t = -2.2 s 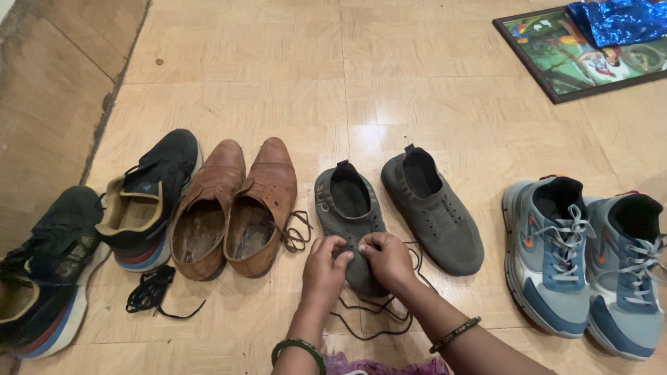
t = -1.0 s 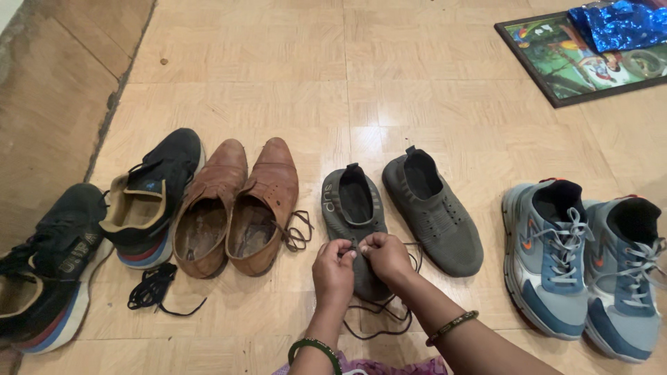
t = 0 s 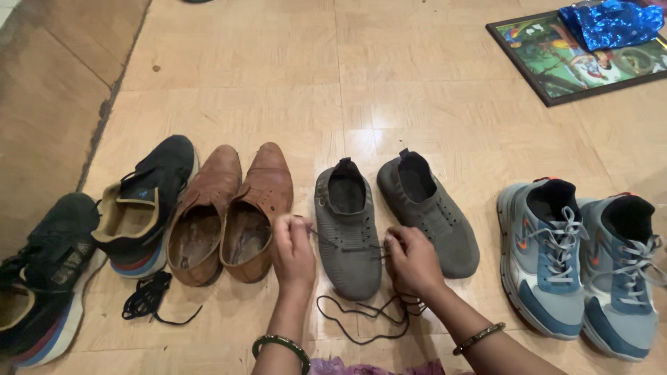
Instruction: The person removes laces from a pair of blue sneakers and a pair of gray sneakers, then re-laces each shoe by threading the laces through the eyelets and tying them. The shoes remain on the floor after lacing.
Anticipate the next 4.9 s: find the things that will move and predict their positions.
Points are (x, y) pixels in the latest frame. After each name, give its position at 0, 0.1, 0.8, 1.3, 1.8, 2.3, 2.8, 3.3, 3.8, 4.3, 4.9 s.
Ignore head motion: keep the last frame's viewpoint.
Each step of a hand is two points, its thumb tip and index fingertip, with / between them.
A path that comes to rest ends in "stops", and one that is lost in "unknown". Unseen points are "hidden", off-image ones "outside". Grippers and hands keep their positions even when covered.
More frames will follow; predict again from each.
gray knit sneaker: (348, 231) (346, 229) (321, 221) (356, 232) (363, 243) (387, 228) (386, 234) (383, 235) (382, 236) (378, 235) (393, 235)
dark gray shoelace: (349, 248) (345, 245) (352, 242) (348, 260) (330, 261) (337, 222) (321, 248) (352, 267) (302, 258) (349, 240) (396, 213)
left hand: (299, 217)/(303, 221) (293, 192)/(301, 196) (293, 236)/(292, 223) (348, 260)/(341, 262) (328, 256)/(326, 257) (309, 231)/(312, 228) (373, 258)/(368, 257) (349, 256)/(344, 251) (365, 268)/(354, 266) (337, 225)/(335, 230) (379, 167)/(389, 172)
right hand: (387, 234)/(388, 227) (373, 243)/(377, 235) (389, 233)/(395, 222) (354, 249)/(345, 217) (365, 241)/(368, 233) (396, 212)/(394, 196) (410, 244)/(411, 243) (362, 297)/(365, 265) (374, 295)/(376, 270) (400, 261)/(413, 243) (421, 174)/(405, 178)

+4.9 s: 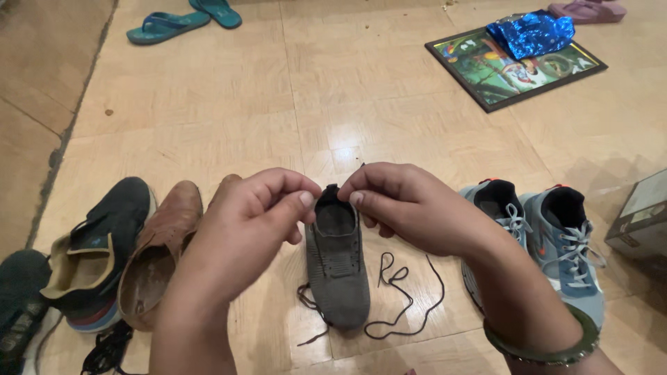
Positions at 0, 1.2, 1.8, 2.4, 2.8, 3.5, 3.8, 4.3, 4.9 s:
dark gray shoelace: (333, 237) (371, 260) (368, 265) (334, 267) (328, 270) (272, 266) (269, 266) (268, 266) (264, 269)
left hand: (309, 196)/(321, 199) (318, 160)/(315, 136) (228, 166)/(236, 143) (304, 229)/(306, 223) (314, 265)/(317, 264) (318, 264)/(318, 260) (333, 274)/(313, 264) (322, 278)/(301, 260) (319, 280)/(309, 270)
right hand: (354, 196)/(342, 202) (424, 156)/(398, 120) (406, 149)/(396, 134) (347, 254)/(347, 254) (343, 268)/(345, 262) (338, 269)/(342, 265) (343, 269)/(345, 263) (345, 267)/(345, 265) (345, 272)/(350, 272)

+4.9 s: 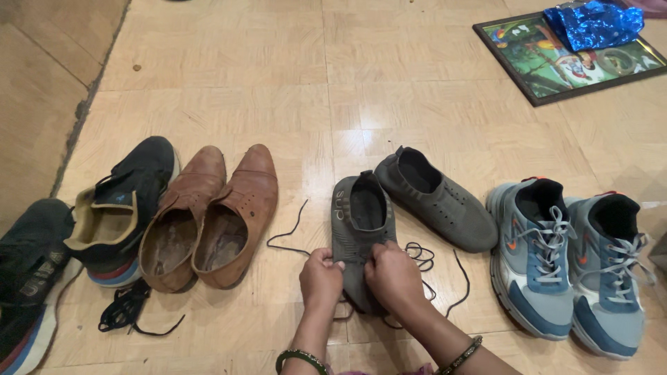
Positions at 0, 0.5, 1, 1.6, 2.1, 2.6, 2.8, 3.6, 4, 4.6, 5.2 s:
dark gray shoelace: (289, 247) (290, 248) (289, 247) (295, 250) (297, 255) (296, 256) (296, 256) (296, 260) stops
left hand: (342, 264)/(331, 253) (342, 264)/(333, 254) (341, 257)/(340, 236) (350, 260)/(346, 242) (355, 260)/(347, 249) (352, 261)/(342, 255) (353, 261)/(344, 249) (353, 263)/(340, 252) (354, 260)/(346, 250) (352, 259)/(348, 254) (353, 264)/(352, 258)
right hand: (371, 260)/(376, 260) (366, 257)/(369, 259) (360, 257)/(360, 255) (364, 256)/(362, 260) (363, 262)/(362, 265) (362, 259)/(358, 261) stops

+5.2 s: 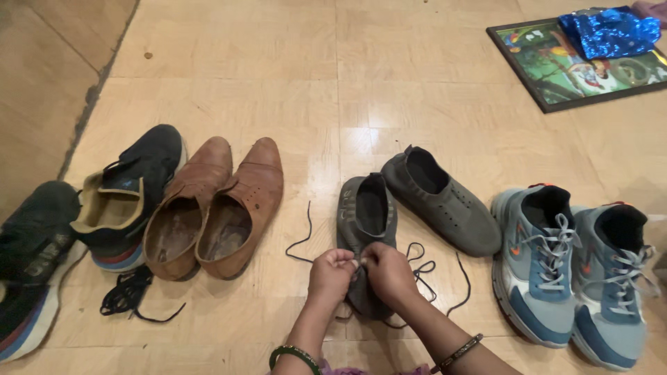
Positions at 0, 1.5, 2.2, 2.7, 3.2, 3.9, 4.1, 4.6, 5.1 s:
dark gray shoelace: (300, 257) (300, 256) (303, 257) (302, 257) (301, 257) (302, 258) (298, 252) (325, 222) (349, 248)
left hand: (355, 261)/(354, 255) (362, 260)/(354, 250) (358, 258)/(352, 255) (360, 260)/(357, 262) (360, 259)/(353, 253) (361, 253)/(358, 258) (351, 246)/(347, 250) (307, 202)/(308, 207) (334, 233)/(336, 215)
right hand: (366, 259)/(365, 257) (368, 257)/(367, 255) (370, 258)/(368, 255) (371, 260)/(371, 258) (370, 257)/(371, 253) (371, 254)/(374, 236) (380, 251)/(378, 233) (386, 231)/(391, 221) (393, 231)/(397, 202)

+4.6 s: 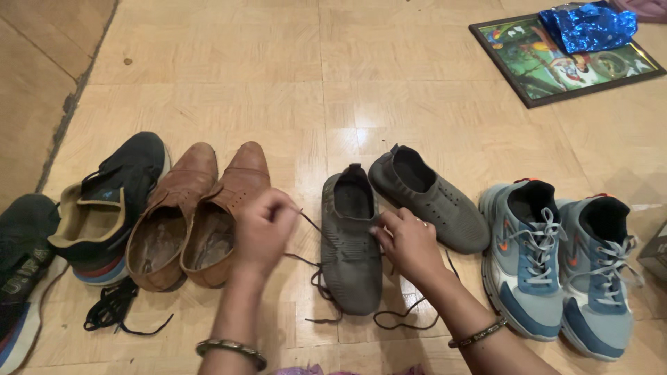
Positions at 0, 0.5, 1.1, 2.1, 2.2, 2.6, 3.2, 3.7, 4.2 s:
dark gray shoelace: (312, 225) (338, 250) (327, 240) (379, 237) (382, 228) (397, 217) (378, 253) (369, 255) (372, 250)
left hand: (293, 205)/(294, 210) (322, 235)/(324, 217) (308, 236)/(307, 235) (381, 222)/(365, 234) (385, 208)/(374, 219) (374, 222)/(376, 212) (336, 228)/(342, 221) (362, 256)/(357, 249) (362, 258)/(357, 256)
right hand: (374, 231)/(379, 221) (380, 231)/(384, 202) (384, 246)/(379, 227) (372, 241)/(362, 222) (374, 223)/(363, 214) (442, 149)/(431, 151) (395, 238)/(390, 244) (377, 257)/(383, 260) (383, 251)/(382, 245)

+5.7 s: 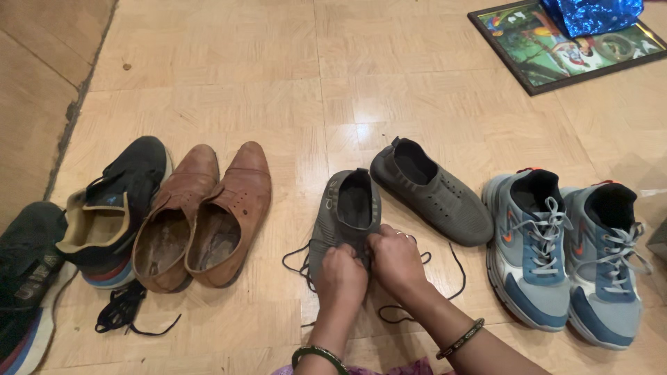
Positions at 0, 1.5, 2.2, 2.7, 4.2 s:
dark gray shoelace: (311, 252) (307, 259) (353, 257) (301, 255) (300, 250)
right hand: (375, 252)/(373, 252) (364, 255)/(367, 254) stops

